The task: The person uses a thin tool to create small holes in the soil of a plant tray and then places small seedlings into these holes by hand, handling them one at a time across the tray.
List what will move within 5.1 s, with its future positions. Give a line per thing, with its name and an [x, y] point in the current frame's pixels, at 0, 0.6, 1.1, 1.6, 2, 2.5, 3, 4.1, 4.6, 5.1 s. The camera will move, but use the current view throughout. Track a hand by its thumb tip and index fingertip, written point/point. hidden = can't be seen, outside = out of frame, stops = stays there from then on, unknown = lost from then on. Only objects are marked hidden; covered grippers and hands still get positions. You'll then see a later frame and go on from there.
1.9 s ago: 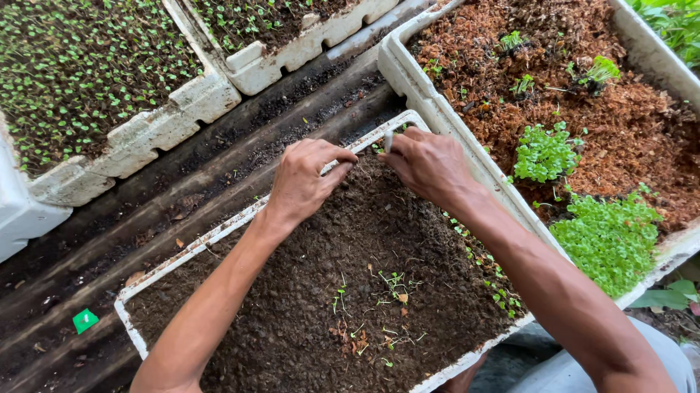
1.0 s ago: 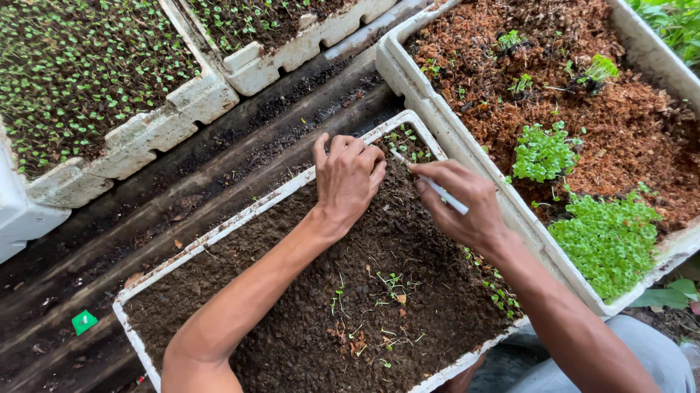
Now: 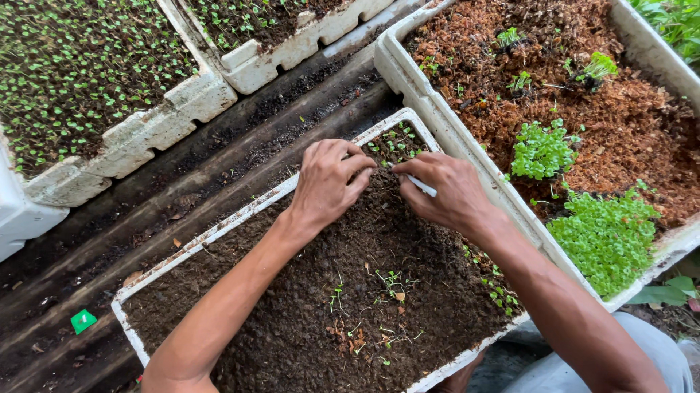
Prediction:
thin white pen-like tool: [416, 182] [410, 155] [464, 214] [459, 270] [466, 259] [426, 151] [394, 149] [437, 195] [430, 196] [419, 182]
small green seedling: hidden hidden hidden [335, 292] [358, 243] [385, 162] hidden hidden hidden hidden
left hand: [368, 170]/[371, 166] [377, 179]/[380, 167] [361, 219]/[372, 215] [332, 287]/[338, 279] [352, 246]/[356, 237] [368, 166]/[379, 162] [362, 164]/[369, 163] [387, 171]/[394, 142] [389, 164]/[393, 145] [386, 186]/[386, 180]
right hand: [403, 179]/[395, 173] [394, 159]/[391, 159] [443, 213]/[432, 206] [441, 273]/[426, 260] [448, 262]/[433, 248] [409, 161]/[409, 153] [394, 163]/[400, 161] [422, 194]/[413, 181] [418, 194]/[411, 185] [406, 181]/[400, 177]

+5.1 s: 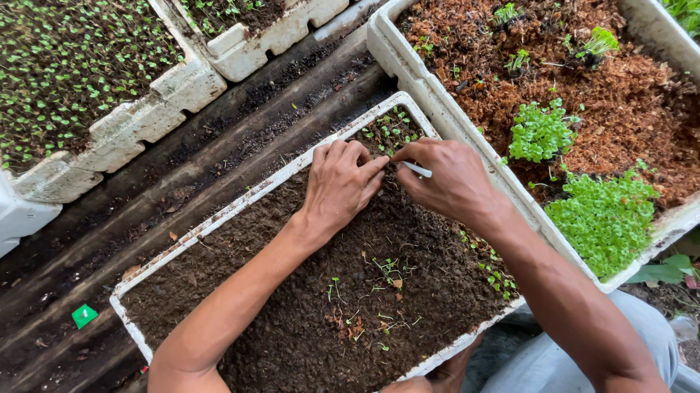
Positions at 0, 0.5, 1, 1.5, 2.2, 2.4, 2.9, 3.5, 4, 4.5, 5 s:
thin white pen-like tool: [413, 168] [447, 204] [459, 213] [458, 194] [452, 173] [457, 172] [461, 171] [442, 155] [401, 140] [429, 132] [439, 195]
small clump of green seedlings: [388, 267] [388, 267] [383, 264] [364, 216] [357, 208] hidden hidden hidden hidden hidden hidden
left hand: [380, 173]/[381, 166] [373, 239]/[377, 238] [372, 264]/[371, 254] [346, 214]/[351, 204] [344, 195]/[350, 189] [362, 217]/[374, 211] [354, 167]/[360, 160] [379, 178]/[373, 177] [362, 176]/[366, 166] [375, 169]/[379, 160] [384, 160]/[394, 148]
right hand: [400, 167]/[394, 163] [428, 201]/[418, 192] [441, 216]/[426, 206] [438, 196]/[428, 179] [430, 173]/[425, 165] [435, 172]/[428, 164] [439, 172]/[434, 160] [422, 160]/[418, 152] [395, 155]/[401, 155] [411, 147]/[411, 151] [423, 194]/[415, 180]

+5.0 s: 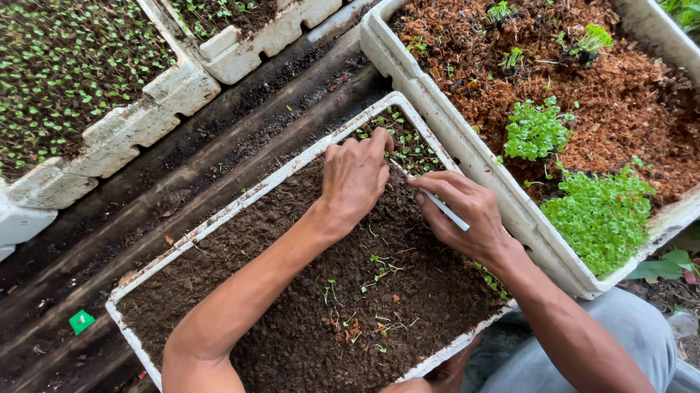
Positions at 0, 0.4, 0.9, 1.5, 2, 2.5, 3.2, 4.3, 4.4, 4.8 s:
thin white pen-like tool: [432, 198] [431, 197] [423, 187] [443, 178] [420, 157] [403, 148] [434, 208] [428, 200] [441, 203] [477, 196]
left hand: [377, 162]/[387, 150] [378, 159]/[391, 142] [371, 171]/[375, 169] [338, 207]/[345, 204] [353, 191]/[354, 184] [373, 177]/[373, 173] [390, 172]/[388, 169] [361, 223]/[371, 219] [361, 236]/[370, 230] [368, 239]/[368, 235]
right hand: [416, 197]/[408, 183] [416, 194]/[407, 186] [407, 183]/[403, 176] [423, 178]/[413, 165] [408, 166]/[408, 160] [398, 163]/[400, 161] [423, 207]/[415, 195] [412, 196]/[404, 193] [424, 198]/[415, 195] [460, 203]/[443, 190]

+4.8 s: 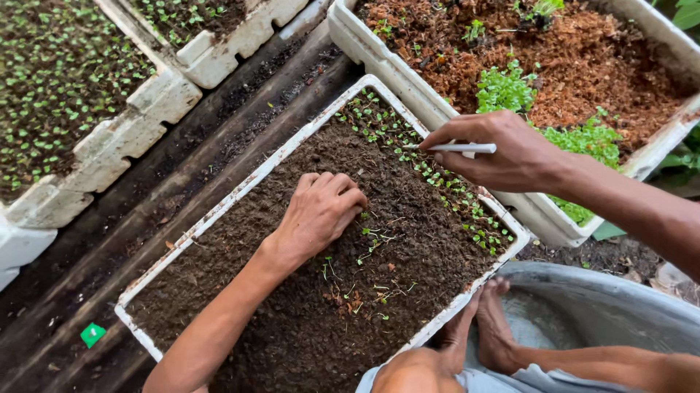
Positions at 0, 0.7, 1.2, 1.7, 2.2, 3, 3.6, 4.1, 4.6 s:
thin white pen-like tool: [453, 147] [467, 121] [451, 128] [440, 131] [435, 135] [448, 155] [425, 169] [426, 167] [425, 143]
small green seedling: [364, 215] [384, 184] [363, 187] [362, 176] [360, 175] hidden hidden hidden hidden
left hand: [360, 208]/[359, 204] [380, 185]/[381, 182] [358, 189]/[360, 176] [356, 183]/[360, 171] [354, 179]/[358, 171] [370, 148]/[374, 142] [377, 171]/[378, 163] [377, 166]/[375, 161] [374, 163]/[370, 162]
right hand: [438, 155]/[422, 148] [452, 120]/[436, 114] [434, 131]/[425, 128] [423, 136]/[417, 134] [418, 140]/[411, 138] [438, 156]/[422, 154] [414, 168]/[405, 161] [415, 166]/[405, 162] [414, 148]/[411, 143]

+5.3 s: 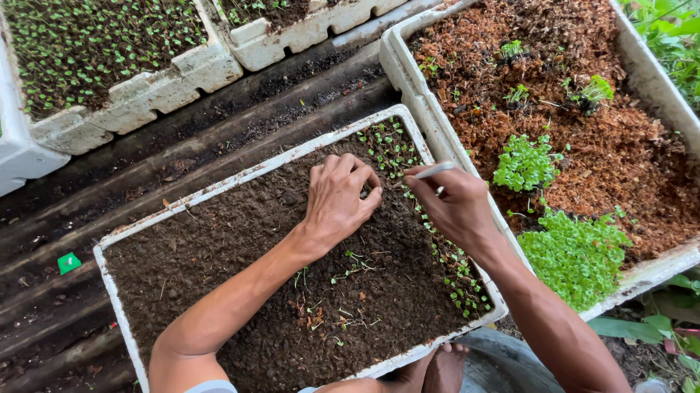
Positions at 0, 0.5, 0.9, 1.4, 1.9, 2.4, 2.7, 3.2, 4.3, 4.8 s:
thin white pen-like tool: [428, 172] [431, 226] [424, 226] [422, 218] [423, 220] [440, 198] [431, 193] [409, 185] [457, 215] [435, 229]
small green seedling: [351, 254] [351, 254] [351, 254] [351, 254] [350, 253] [357, 243] [350, 230] [363, 200] hidden hidden
left hand: [376, 192]/[371, 191] [385, 191]/[382, 192] [391, 191]/[384, 187] [376, 200]/[376, 194] [355, 262]/[358, 246] [349, 242]/[349, 238] [342, 229]/[346, 225] [354, 204]/[355, 200] [388, 201]/[389, 196] [389, 197]/[390, 194]
right hand: [409, 181]/[406, 178] [419, 225]/[413, 213] [413, 223]/[407, 215] [411, 213]/[404, 205] [407, 214]/[401, 207] [419, 200]/[418, 194] [413, 194]/[413, 193] [402, 194]/[403, 191] [443, 211]/[435, 202] [424, 231]/[417, 220]

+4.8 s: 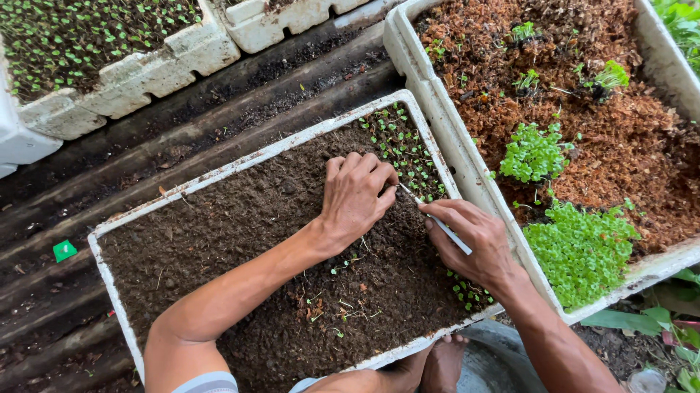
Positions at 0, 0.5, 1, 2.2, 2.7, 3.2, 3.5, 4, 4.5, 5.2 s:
thin white pen-like tool: [437, 221] [432, 222] [452, 222] [459, 219] [459, 210] [442, 193] [420, 180] [419, 182] [455, 228] [441, 237]
left hand: [390, 187]/[392, 184] [387, 197]/[389, 195] [355, 215]/[365, 214] [347, 188]/[354, 173] [344, 183]/[351, 174] [351, 186]/[353, 181] [379, 193]/[379, 186] [386, 198]/[383, 195] [400, 198]/[398, 198] [398, 198]/[398, 183]
right hand: [426, 223]/[419, 211] [420, 220]/[414, 210] [441, 220]/[429, 211] [445, 220]/[435, 207] [441, 211]/[436, 195] [424, 194]/[425, 193] [409, 189]/[412, 186] [410, 194]/[408, 191] [443, 227]/[436, 216] [430, 235]/[424, 225]

